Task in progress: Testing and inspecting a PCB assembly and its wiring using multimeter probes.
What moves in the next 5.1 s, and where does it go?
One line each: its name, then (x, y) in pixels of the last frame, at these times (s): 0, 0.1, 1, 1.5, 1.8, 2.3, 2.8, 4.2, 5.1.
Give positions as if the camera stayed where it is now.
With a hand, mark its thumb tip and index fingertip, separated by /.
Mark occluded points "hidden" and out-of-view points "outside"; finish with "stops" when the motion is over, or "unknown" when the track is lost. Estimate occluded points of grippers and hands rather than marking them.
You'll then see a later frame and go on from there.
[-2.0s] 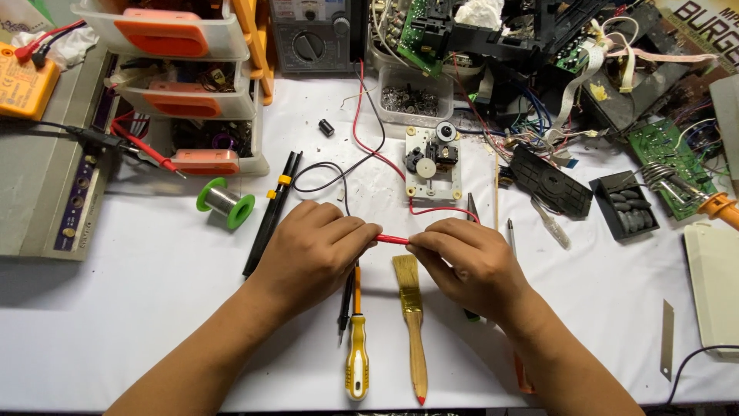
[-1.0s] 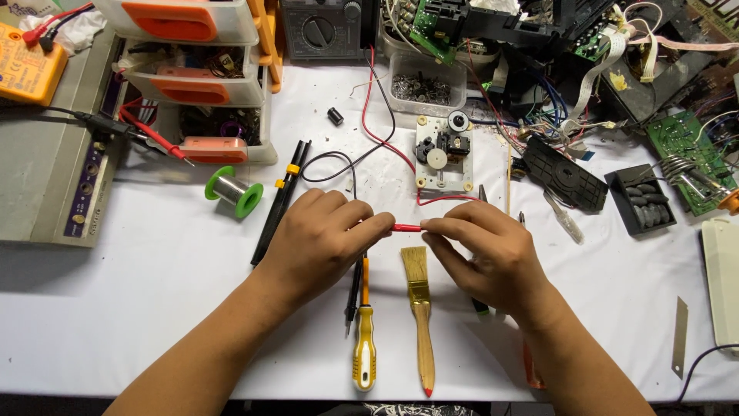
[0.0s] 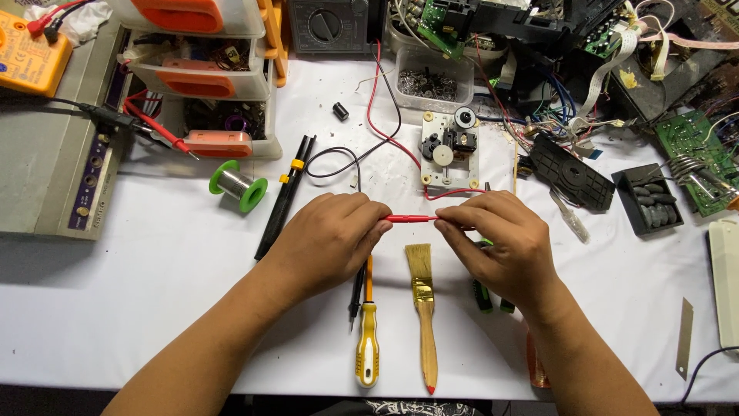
red multimeter probe: (402, 218) (403, 220) (406, 225) (408, 221) (402, 218) (411, 228) (408, 194) (544, 153) (478, 203)
black multimeter probe: (356, 291) (356, 291) (356, 291) (356, 291) (356, 291) (356, 291) (356, 291) (361, 284) (382, 199)
left hand: (386, 220)/(387, 215) (386, 221)/(390, 216) (388, 222)/(394, 215) (390, 220)/(396, 213) (387, 219)/(393, 204) (388, 222)/(394, 216) (390, 206)/(394, 193) (378, 262)/(352, 256) (354, 186)/(359, 180)
right hand: (442, 216)/(436, 215) (440, 221)/(436, 220) (434, 226)/(431, 233) (436, 224)/(430, 225) (436, 218)/(436, 219) (426, 238)/(435, 206) (422, 250)/(425, 234) (536, 152)/(540, 143) (469, 211)/(469, 197)

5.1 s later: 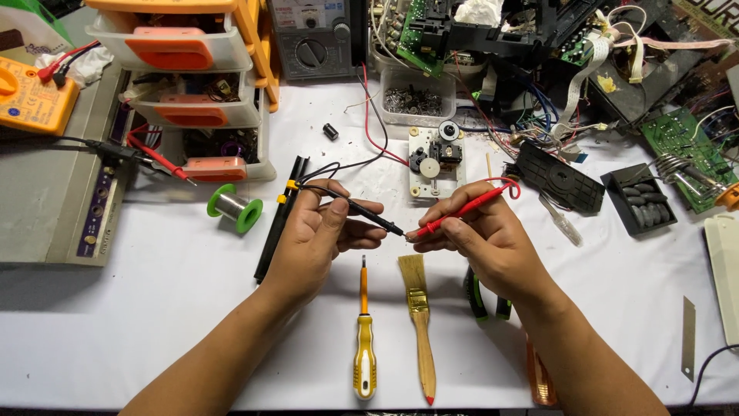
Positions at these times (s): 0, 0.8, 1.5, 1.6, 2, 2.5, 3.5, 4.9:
red multimeter probe: (460, 213) (460, 211) (461, 211) (465, 208) (447, 215) (436, 212) (395, 209) (387, 217)
black multimeter probe: (367, 214) (363, 219) (357, 215) (349, 210) (360, 218) (377, 212) (334, 192) (316, 202)
red test lead wire: (385, 151) (385, 151) (385, 151) (385, 151) (385, 151) (385, 151) (385, 151) (385, 167)
left hand: (340, 203)/(346, 196) (368, 222)/(378, 217) (361, 218)/(372, 212) (354, 212)/(365, 204) (366, 221)/(378, 214) (392, 235)/(399, 221) (366, 205)/(365, 198) (367, 213)/(366, 199)
right hand: (452, 221)/(451, 207) (450, 221)/(451, 207) (449, 220)/(450, 207) (455, 215)/(456, 204) (433, 227)/(435, 212) (429, 221)/(418, 202) (443, 226)/(445, 211) (423, 228)/(423, 219)

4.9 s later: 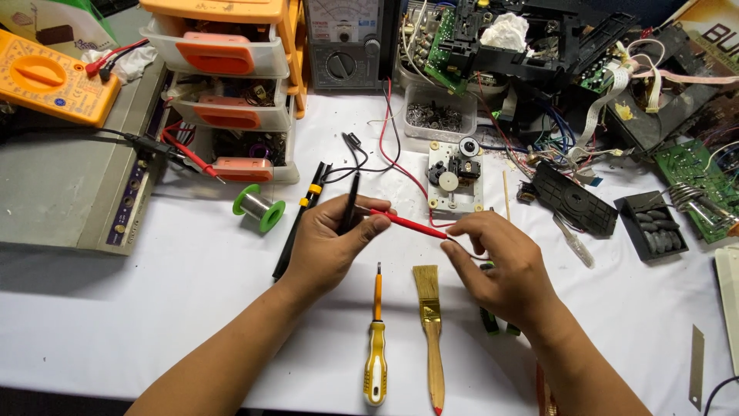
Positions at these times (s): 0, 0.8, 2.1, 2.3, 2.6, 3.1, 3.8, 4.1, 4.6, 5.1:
red multimeter probe: (410, 224) (413, 244) (421, 239) (421, 240) (423, 241) (435, 234) (443, 218) (425, 220) (395, 223) (389, 227)
black multimeter probe: (349, 205) (341, 196) (340, 190) (348, 194) (351, 197) (345, 190) (385, 223) (406, 221) stops
red test lead wire: (410, 177) (409, 172) (409, 172) (409, 172) (409, 172) (409, 172) (409, 172) (418, 176) (428, 227) (428, 224)
left hand: (391, 219)/(390, 205) (350, 189)/(375, 192) (381, 215)/(378, 189) (388, 224)/(385, 194) (390, 231)/(386, 196) (380, 222)/(374, 187) (384, 238)/(369, 218) (419, 264)/(456, 248) (381, 222)/(387, 212) (382, 230)/(389, 205)
right hand: (444, 237)/(445, 229) (437, 248)/(429, 241) (442, 240)/(432, 234) (441, 242)/(431, 234) (440, 241)/(430, 233) (450, 236)/(446, 230) (455, 227)/(448, 216) (437, 264)/(443, 263) (462, 233)/(453, 228) (469, 226)/(457, 225)

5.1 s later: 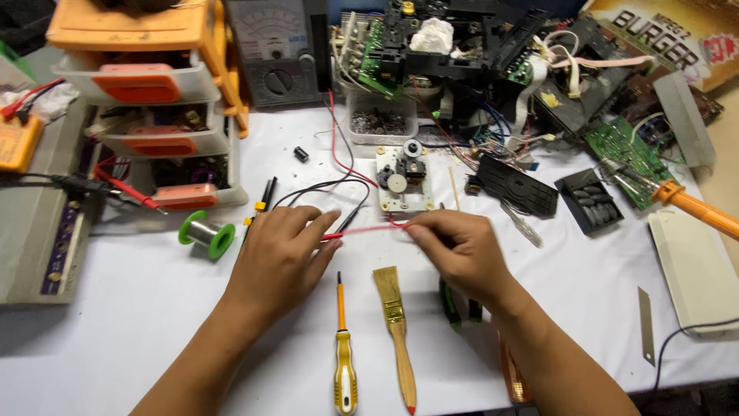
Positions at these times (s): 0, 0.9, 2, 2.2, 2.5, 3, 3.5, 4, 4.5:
red multimeter probe: (329, 237) (290, 233) stops
small knife with clear handle: (523, 226) (523, 226) (523, 226) (523, 226) (522, 226) (497, 199) (395, 223) (388, 231) (386, 229)
red test lead wire: (375, 228) (367, 187) (359, 189) (362, 190) (355, 188) (339, 184) (341, 179) stops
left hand: (333, 240)/(335, 215) (250, 214)/(265, 209) (299, 228)/(300, 226) (312, 231)/(313, 228) (326, 234)/(325, 231) (336, 219)/(337, 218) (370, 223)/(370, 224) (375, 233)/(373, 232) (372, 232)/(372, 231)
right hand: (413, 225)/(402, 226) (470, 214)/(471, 192) (568, 231)/(561, 220) (547, 238)/(542, 222) (530, 243)/(531, 219) (505, 211)/(505, 212) (398, 220)/(397, 227) (395, 228)/(393, 241) (395, 225)/(393, 241)

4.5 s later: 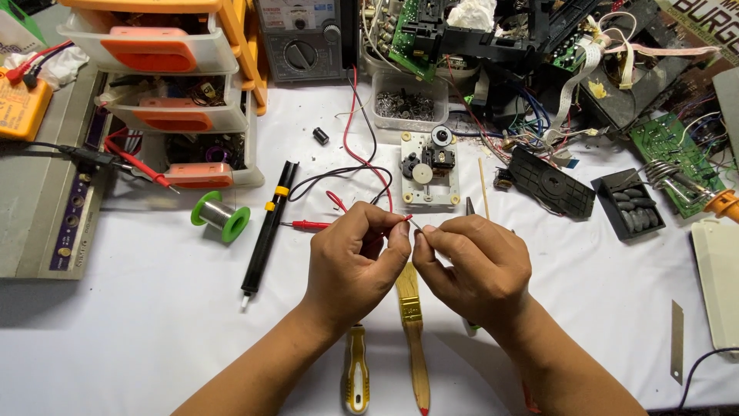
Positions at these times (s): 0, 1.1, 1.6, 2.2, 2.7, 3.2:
left hand: (400, 227)/(399, 226) (404, 226)/(408, 225) (406, 225)/(412, 224) stops

